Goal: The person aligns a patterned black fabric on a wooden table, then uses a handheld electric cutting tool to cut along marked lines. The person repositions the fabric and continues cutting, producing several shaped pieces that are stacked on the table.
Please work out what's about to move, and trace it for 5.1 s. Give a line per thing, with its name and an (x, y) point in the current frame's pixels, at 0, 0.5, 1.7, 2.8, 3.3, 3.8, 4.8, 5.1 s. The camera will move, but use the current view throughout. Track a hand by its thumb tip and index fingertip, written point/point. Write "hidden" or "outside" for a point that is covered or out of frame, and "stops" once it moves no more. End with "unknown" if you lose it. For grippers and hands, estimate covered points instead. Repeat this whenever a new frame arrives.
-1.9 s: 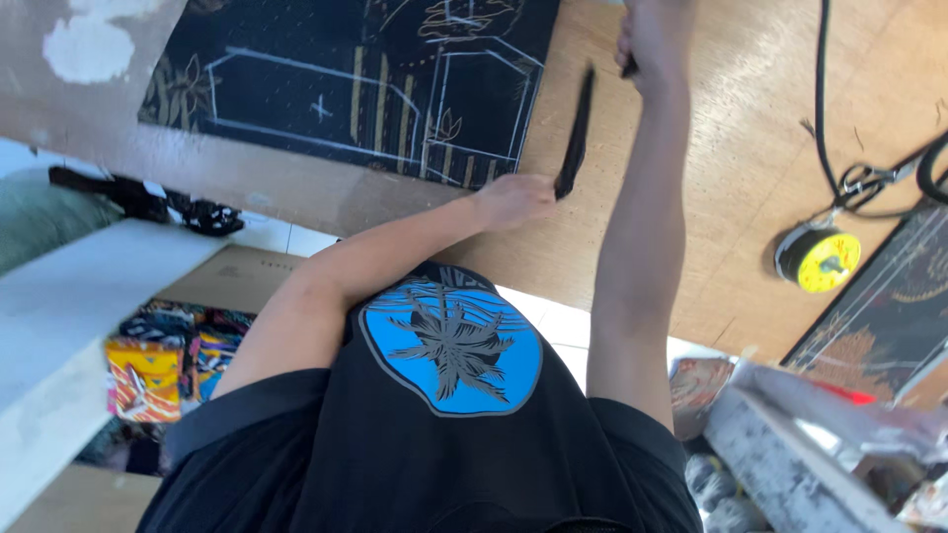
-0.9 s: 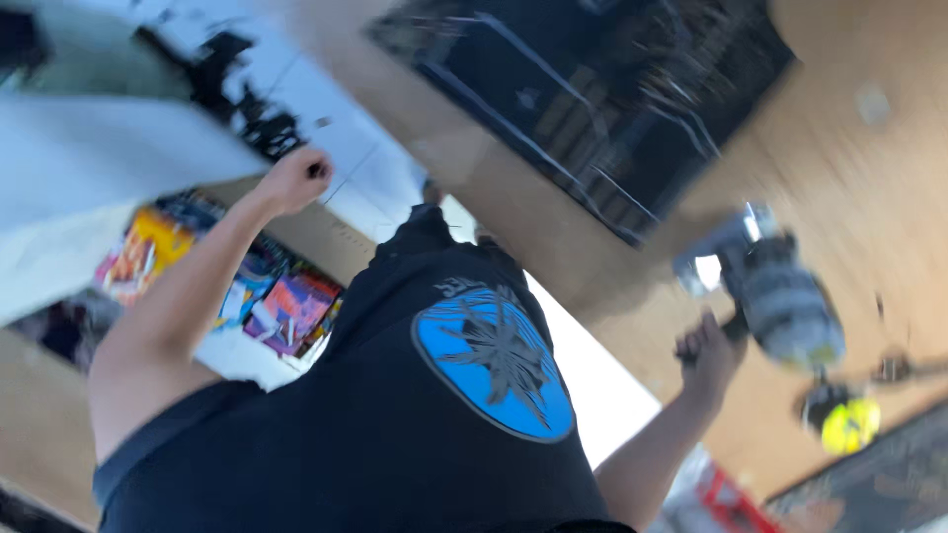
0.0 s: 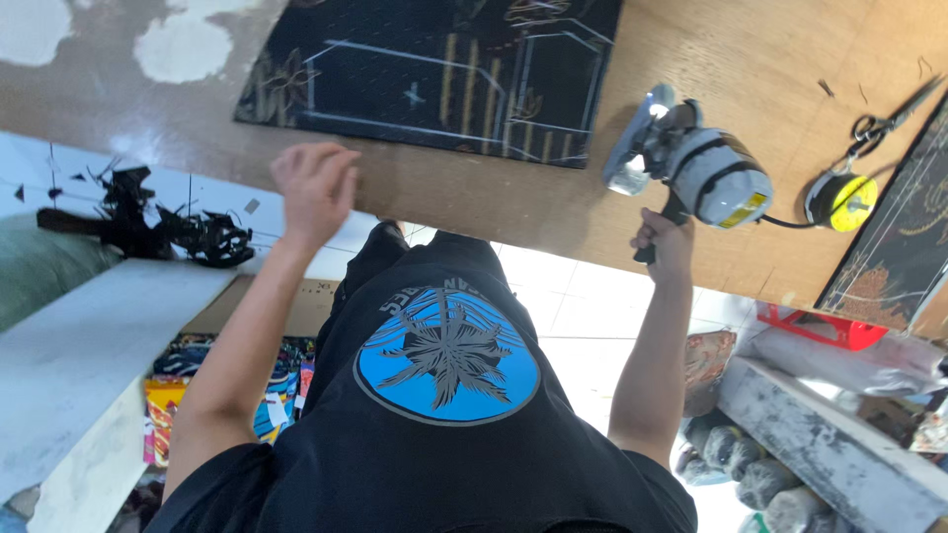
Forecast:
electric fabric cutter: (699, 172) (662, 200) (566, 286) (513, 257) (523, 234) (544, 185) (567, 98) (544, 217)
large patterned black fabric stack: (437, 67) (449, 63) (426, 95) (418, 93) stops
left hand: (351, 172)/(354, 159) (540, 136)/(556, 131) (290, 108)/(254, 86) (457, 158)/(452, 143) (468, 132)/(475, 84) (468, 133)/(478, 83) (471, 126)/(475, 74) (465, 123)/(474, 76)
right hand: (645, 208)/(652, 212) (619, 249)/(632, 258) (523, 312)/(528, 328) (479, 283)/(484, 284) (483, 262)/(493, 255) (497, 214)/(499, 230) (512, 141)/(512, 163) (508, 249)/(519, 237)

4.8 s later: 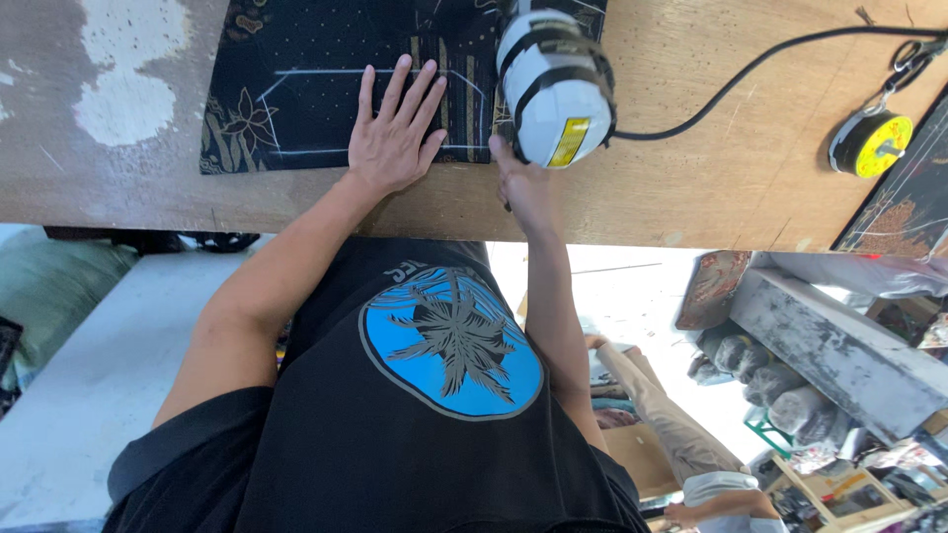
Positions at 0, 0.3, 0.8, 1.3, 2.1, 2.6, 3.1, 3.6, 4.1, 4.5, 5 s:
electric fabric cutter: (551, 83) (539, 203) (648, 225) (744, 68) (748, 30) (739, 16) outside outside outside outside outside
large patterned black fabric stack: (370, 74) (370, 74) (370, 74) (370, 74) (449, 64) (487, 59) (466, 47) stops
small pocket-shaped black fabric stack: hidden (544, 72) (544, 72) (544, 72) (536, 49) (541, 52) (541, 35) stops
left hand: (449, 128)/(445, 69) (441, 123)/(444, 69) (443, 118)/(444, 80) (521, 174)/(527, 162) (523, 119)/(518, 129) (530, 125)/(529, 157) (580, 111)/(556, 83) (567, 93)/(543, 46) (568, 92)/(549, 43) stops
right hand: (495, 139)/(498, 162) (504, 242)/(515, 225) (612, 261)/(626, 280) (700, 135)/(708, 141) (723, 97)/(748, 107) (739, 77)/(731, 52) (747, 46)/(732, 28) (721, 41)/(709, 15) (683, 21)/outside (701, 6)/outside outside

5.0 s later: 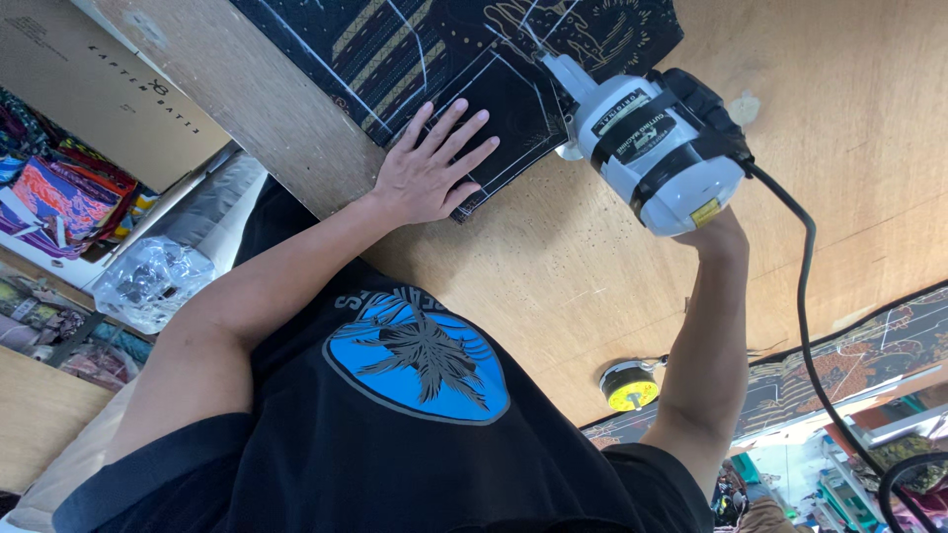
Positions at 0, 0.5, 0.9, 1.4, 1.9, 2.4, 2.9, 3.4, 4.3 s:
electric fabric cutter: (652, 145) (611, 92) (605, 88) (605, 280) (538, 348) (522, 355) (478, 352) (448, 337) (448, 330)
small pocket-shaped black fabric stack: (492, 121) (492, 121) (473, 148) (459, 183) (435, 181) (378, 192) (372, 205) (400, 216) (420, 210)
left hand: (478, 187)/(497, 139) (478, 184)/(499, 138) (465, 201)/(486, 157) (485, 155)/(510, 110) (469, 150)/(485, 127) (324, 178)/(304, 150) (435, 231)/(453, 231) (448, 209)/(477, 227) (437, 243)/(472, 218)
right hand: (635, 201)/(648, 157) (617, 159)/(619, 112) (605, 163)/(609, 115) (559, 304)/(565, 322) (489, 357)/(492, 361) (471, 354)/(465, 373) (427, 349)/(422, 370) (406, 351)/(411, 353) (407, 343)/(412, 341)

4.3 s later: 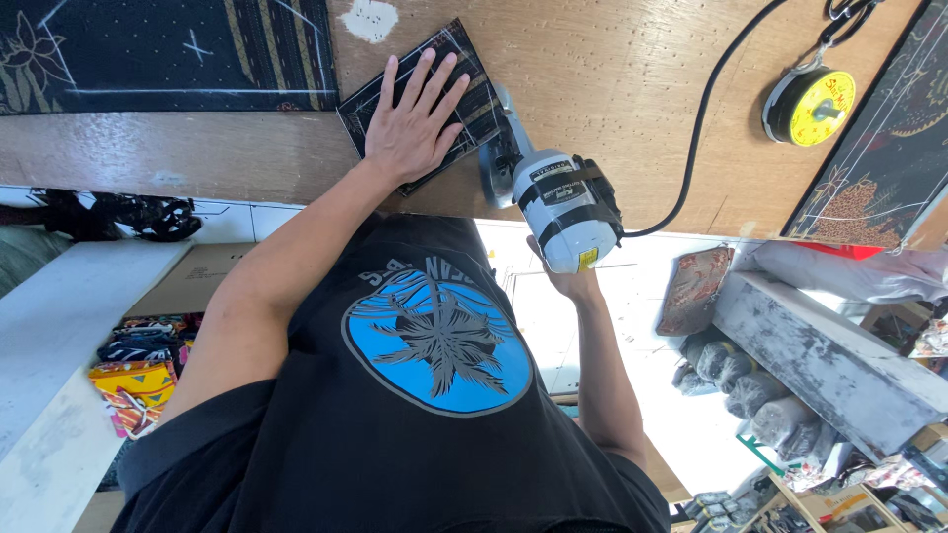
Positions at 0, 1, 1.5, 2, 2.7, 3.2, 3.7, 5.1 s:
electric fabric cutter: (557, 198) (561, 124) (581, 134) (568, 107) (585, 132) (574, 112) (554, 77) outside
left hand: (464, 124)/(467, 70) (463, 126)/(469, 74) (461, 120)/(467, 74) (462, 121)/(468, 74) (462, 123)/(479, 79) (462, 123)/(481, 80) (464, 119)/(464, 72) (380, 140)/(346, 92)
right hand: (531, 239)/(537, 236) (537, 181)/(546, 179) (569, 190)/(570, 170) (556, 165)/(561, 138) (577, 188)/(576, 171) (564, 171)/(566, 148) (545, 141)/(550, 116) outside

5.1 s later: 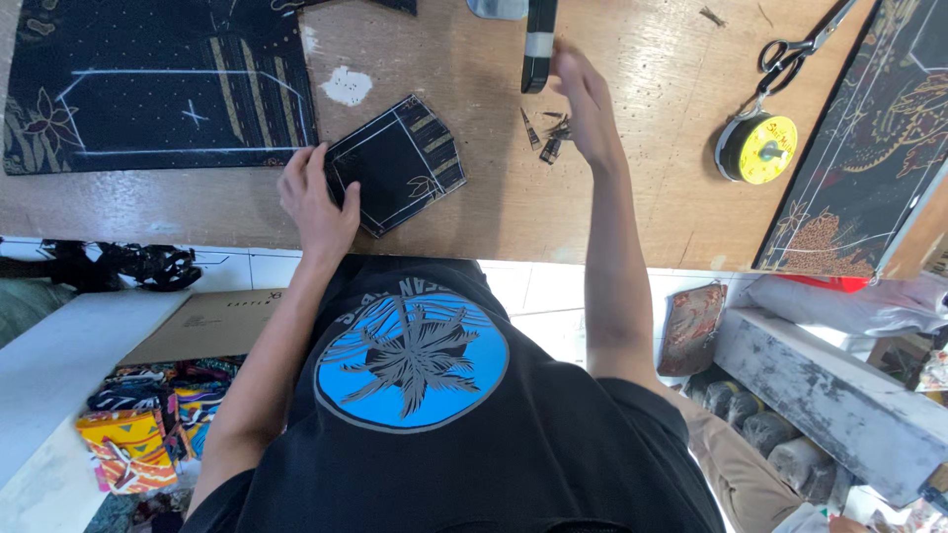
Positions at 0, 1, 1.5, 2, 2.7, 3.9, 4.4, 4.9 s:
electric fabric cutter: (530, 22) (530, 22) (530, 22) (530, 22) (530, 22) (530, 22) (530, 22) outside
small pocket-shaped black fabric stack: (394, 163) (406, 160) (234, 251) (200, 284) (122, 253) outside outside hidden
bunch of small fabric scraps: (548, 133) (527, 158) hidden hidden hidden hidden hidden hidden
left hand: (354, 190)/(321, 148) (376, 174)/(373, 160) (237, 265)/(245, 215) (164, 295)/(156, 247) (144, 221)/(119, 212) outside (96, 151)/(82, 135) (245, 183)/(236, 173)
right hand: (553, 51)/(549, 30) (523, 127)/(540, 101) (358, 239)/(360, 201) (306, 267)/(310, 244) (246, 236)/(256, 244) (134, 144)/(141, 110) (526, 126)/(570, 106) outside/(529, 3)

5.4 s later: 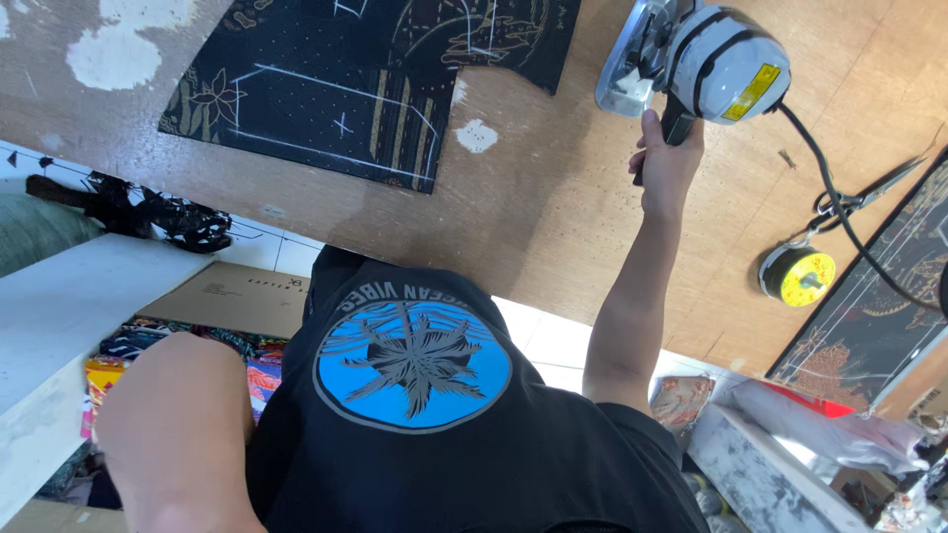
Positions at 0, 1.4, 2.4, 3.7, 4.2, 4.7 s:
electric fabric cutter: (711, 65) (648, 159) (608, 169) (527, 150) (459, 142) (380, 131)
large patterned black fabric stack: (355, 74) (355, 74) (407, 41) outside stops
left hand: (322, 459)/(319, 455) (220, 509)/(224, 510) (371, 141)/(385, 148) (363, 144)/(316, 121) unknown
right hand: (647, 113)/(664, 110) (622, 176)/(630, 185) (626, 215)/(635, 213) (587, 192)/(573, 174) (518, 182)/(515, 173) (454, 171)/(462, 164)

